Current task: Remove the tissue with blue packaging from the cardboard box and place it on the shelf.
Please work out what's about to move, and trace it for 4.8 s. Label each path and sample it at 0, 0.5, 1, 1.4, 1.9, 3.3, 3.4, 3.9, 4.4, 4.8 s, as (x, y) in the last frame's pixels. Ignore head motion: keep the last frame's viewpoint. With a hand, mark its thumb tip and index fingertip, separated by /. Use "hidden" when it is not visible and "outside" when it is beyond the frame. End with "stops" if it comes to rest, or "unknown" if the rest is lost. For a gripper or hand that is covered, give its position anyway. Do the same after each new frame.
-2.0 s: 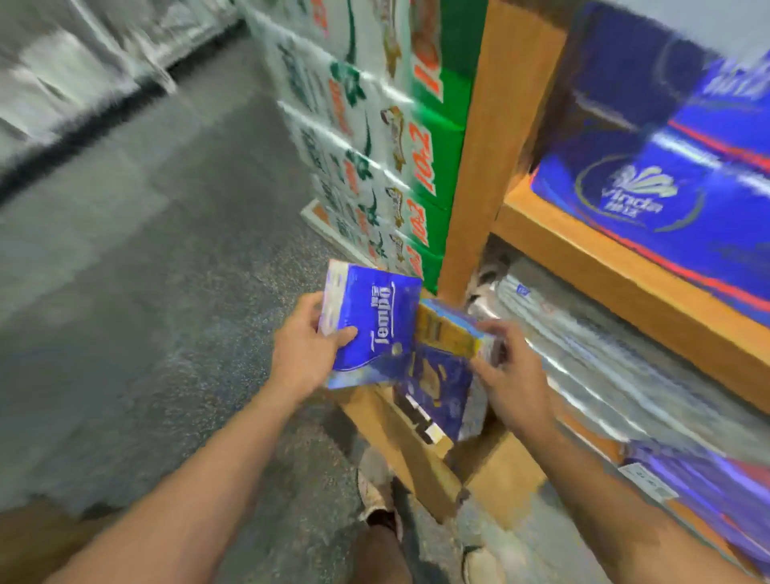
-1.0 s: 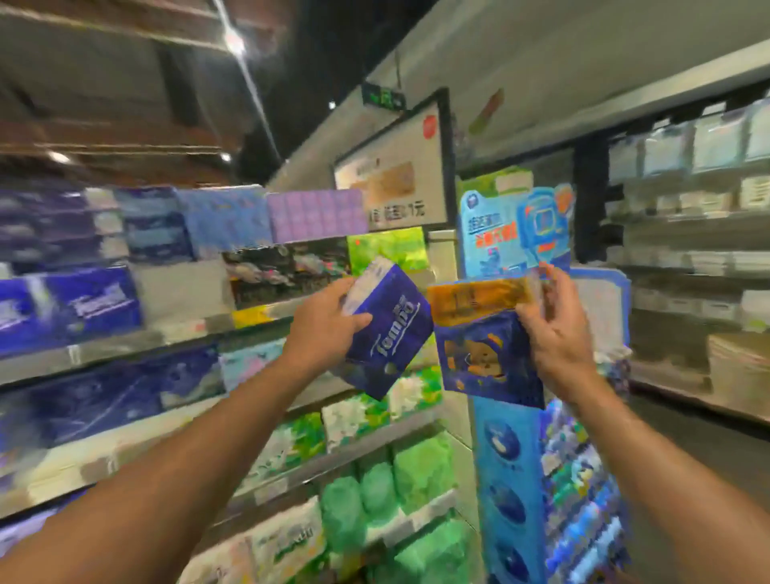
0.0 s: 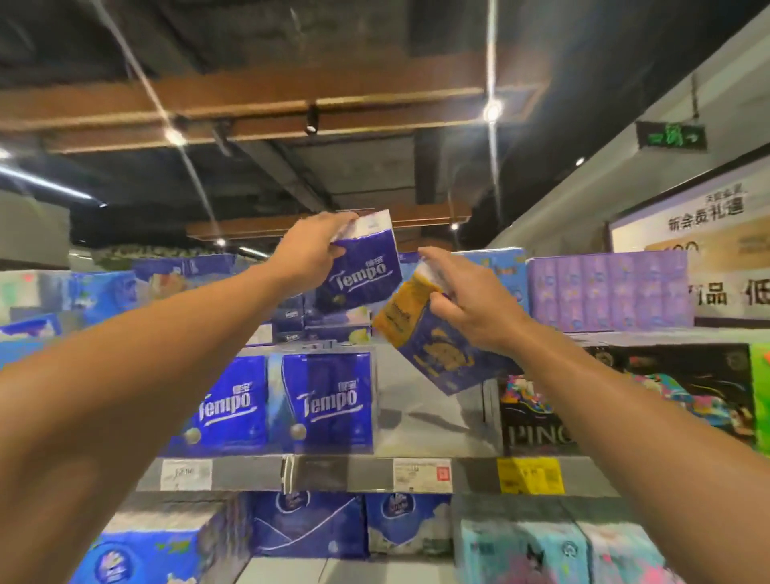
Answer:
blue Tempo tissue pack: (359, 265) (347, 327) (368, 345) (366, 343) (380, 350) hidden hidden hidden hidden hidden
blue and yellow bear tissue pack: (439, 334) (433, 325) (437, 349) (437, 370) (433, 373) hidden hidden hidden hidden hidden
left hand: (338, 250)/(350, 216) (338, 311)/(352, 293) (346, 346)/(359, 345) (345, 347)/(358, 339) (347, 338)/(351, 338) unknown
right hand: (425, 290)/(416, 252) (405, 278)/(395, 258) (405, 319)/(391, 309) (413, 344)/(395, 341) (412, 348)/(393, 327) unknown

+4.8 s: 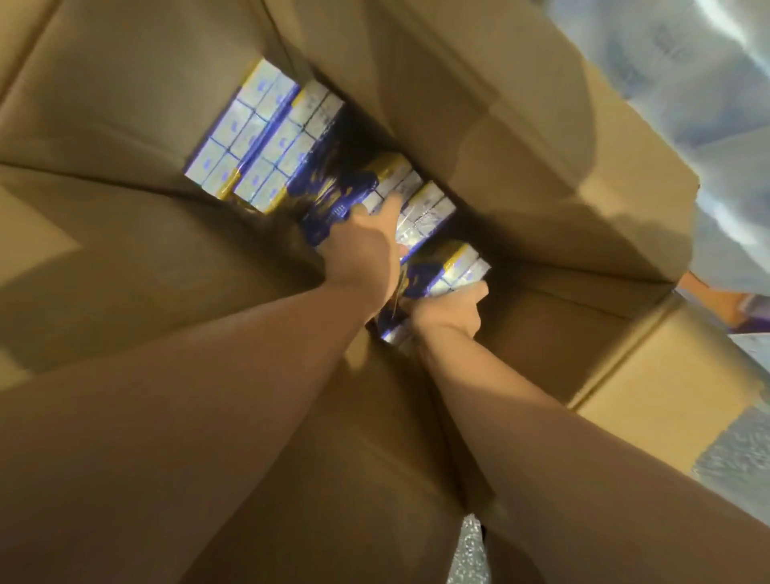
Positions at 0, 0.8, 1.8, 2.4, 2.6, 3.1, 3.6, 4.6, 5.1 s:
blue and yellow bear tissue pack: (443, 283) (508, 319) hidden hidden hidden hidden hidden hidden hidden
blue and yellow bear tissue pack: (420, 219) (380, 182) hidden hidden hidden hidden hidden hidden hidden
left hand: (397, 241)/(390, 206) (352, 202)/(327, 83) unknown
right hand: (408, 297)/(461, 292) (504, 322)/(584, 311) unknown

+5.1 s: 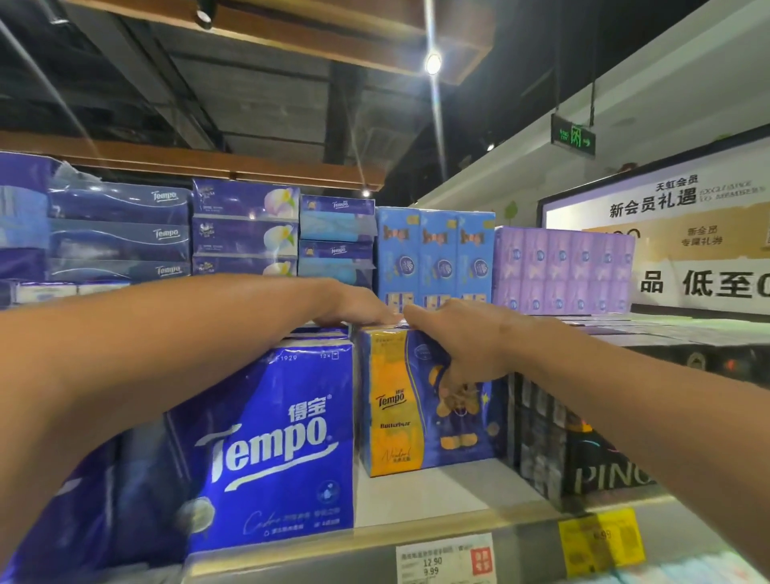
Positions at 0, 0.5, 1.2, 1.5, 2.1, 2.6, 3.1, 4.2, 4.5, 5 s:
blue and yellow bear tissue pack: (433, 397) (433, 397) (454, 405) stops
left hand: (404, 333)/(389, 342) (390, 325)/(386, 326) (354, 327)/(320, 337) (349, 332)/(326, 358) (384, 288)/(359, 309) outside unknown
right hand: (440, 402)/(417, 326) (430, 387)/(398, 306) (323, 448)/(336, 344) (295, 437)/(342, 350) (342, 410)/(373, 355) outside unknown

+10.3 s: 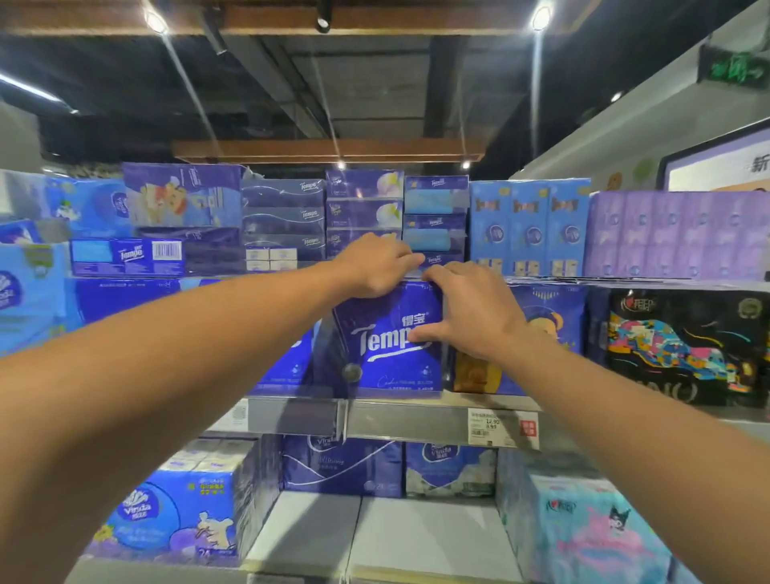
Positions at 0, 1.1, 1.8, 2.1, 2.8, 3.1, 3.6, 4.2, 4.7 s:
blue Tempo tissue pack: (390, 340) hidden hidden hidden hidden hidden hidden (385, 381) (385, 381)

